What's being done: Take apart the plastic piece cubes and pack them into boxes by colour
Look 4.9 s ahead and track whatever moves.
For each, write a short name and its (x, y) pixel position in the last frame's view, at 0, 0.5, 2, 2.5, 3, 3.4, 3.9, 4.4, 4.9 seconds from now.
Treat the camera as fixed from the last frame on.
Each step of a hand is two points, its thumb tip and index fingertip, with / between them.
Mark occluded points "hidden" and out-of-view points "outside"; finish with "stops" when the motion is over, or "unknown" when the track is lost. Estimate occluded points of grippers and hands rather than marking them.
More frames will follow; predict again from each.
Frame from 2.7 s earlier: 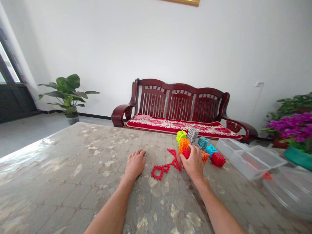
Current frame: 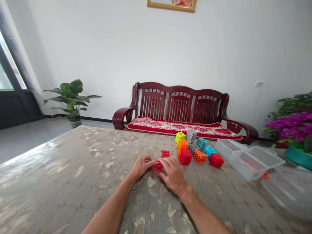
red square plastic piece: (157, 166) (186, 151) hidden hidden hidden hidden hidden hidden hidden
red triangle plastic piece: hidden (164, 159) (164, 159) (167, 159) (161, 166) (162, 166) (152, 166) (151, 165) (155, 161)
left hand: (157, 162)/(154, 163) (149, 157)/(151, 156) (144, 158)/(147, 155) (144, 158)/(148, 156) (144, 158)/(148, 156) (145, 158)/(149, 156) (144, 158)/(148, 156) (145, 160)/(149, 157) (147, 160)/(149, 157)
right hand: (162, 173)/(157, 161) (191, 154)/(190, 141) (168, 163)/(164, 161) (171, 164)/(169, 155) (171, 167)/(159, 158) (167, 167)/(160, 162) (169, 163)/(163, 162) (160, 167)/(155, 159) (163, 163)/(159, 161)

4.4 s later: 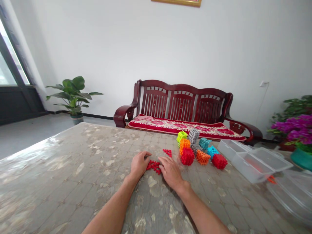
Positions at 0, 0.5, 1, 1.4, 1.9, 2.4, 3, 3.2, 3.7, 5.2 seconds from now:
red triangle plastic piece: (152, 164) (157, 161) (189, 147) (188, 149) (188, 151) hidden hidden hidden hidden hidden
red triangle plastic piece: (168, 152) (168, 152) (168, 152) (168, 152) (168, 152) (168, 152) (168, 152) (168, 152) (168, 152) (164, 157)
right hand: (161, 166)/(156, 159) (165, 162)/(160, 161) (196, 150)/(193, 149) (196, 150)/(194, 149) (187, 153)/(190, 147) (181, 162)/(199, 151) (184, 159)/(199, 151) (185, 159)/(198, 152) (187, 162)/(200, 155) (166, 159)/(164, 151)

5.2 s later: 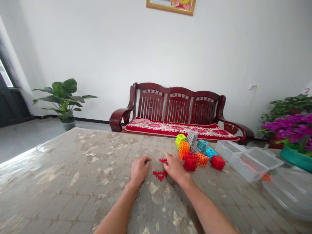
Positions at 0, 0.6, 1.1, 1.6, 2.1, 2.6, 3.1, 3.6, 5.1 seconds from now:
red triangle plastic piece: (159, 175) (159, 175) (159, 175) (158, 175) (169, 177) (167, 176) (176, 168) (191, 152) (192, 153)
red triangle plastic piece: (164, 161) (193, 153) hidden hidden hidden hidden hidden hidden hidden
right hand: (167, 162)/(164, 154) (192, 154)/(189, 145) (183, 161)/(179, 157) (162, 178)/(158, 173) (175, 175)/(167, 172) (173, 179)/(167, 174) (186, 172)/(179, 163) (199, 154)/(195, 148) (185, 161)/(199, 152)

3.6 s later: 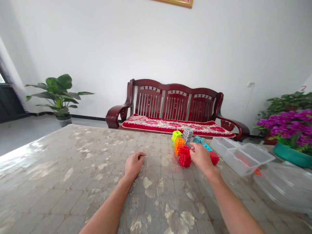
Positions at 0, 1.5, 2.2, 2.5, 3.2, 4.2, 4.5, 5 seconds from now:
left hand: (141, 158)/(144, 156) (141, 158)/(145, 156) (142, 158)/(145, 156) (142, 158)/(145, 156) (141, 157)/(144, 156) (145, 174)/(144, 163) (143, 181)/(140, 170) (143, 181)/(141, 170)
right hand: (193, 150)/(189, 145) (179, 157)/(194, 149) (181, 154)/(195, 148) (181, 154)/(194, 148) (180, 157)/(196, 151) (181, 175)/(176, 172) stops

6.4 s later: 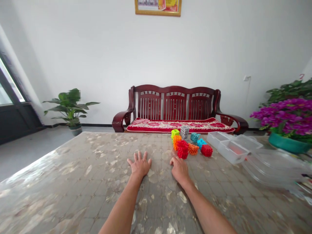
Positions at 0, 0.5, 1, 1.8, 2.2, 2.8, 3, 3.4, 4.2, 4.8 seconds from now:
clear plastic box with hinged lid: (237, 150) (237, 150) (237, 150) (237, 150) (237, 150) (242, 147) (241, 138) (223, 128) (154, 155) (155, 154)
right hand: (176, 165)/(171, 165) (173, 166)/(166, 166) (174, 167)/(166, 166) (181, 164)/(173, 162) (214, 146)/(216, 137) (228, 149)/(224, 147) (227, 142)/(224, 139) (214, 137)/(209, 132) (162, 164)/(155, 162) (167, 160)/(161, 162)

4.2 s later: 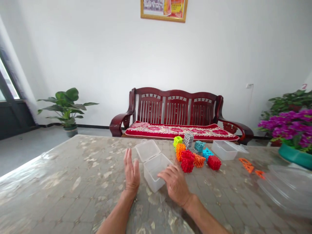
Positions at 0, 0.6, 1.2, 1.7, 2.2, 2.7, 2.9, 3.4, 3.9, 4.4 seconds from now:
clear plastic box with hinged lid: (156, 168) (158, 165) (157, 164) (159, 164) (161, 162) (164, 165) (163, 166) (164, 166) (164, 166) (166, 170)
red triangle plastic piece: hidden hidden hidden hidden hidden hidden hidden (193, 153) (202, 169) (196, 177)
left hand: (135, 161)/(131, 149) (151, 167)/(156, 161) (150, 167)/(155, 160) (150, 168)/(157, 161) (151, 166)/(157, 161) (154, 166)/(160, 162) (153, 166)/(159, 162) (153, 166)/(159, 162) (153, 166)/(159, 163) (155, 166)/(161, 166)
right hand: (165, 179)/(157, 178) (171, 175)/(164, 177) (172, 175)/(163, 176) (169, 175)/(164, 181) (168, 179)/(160, 176) (189, 157)/(190, 148) (188, 158)/(189, 149) (192, 155)/(191, 150) (203, 172)/(202, 166) (199, 162)/(197, 159)

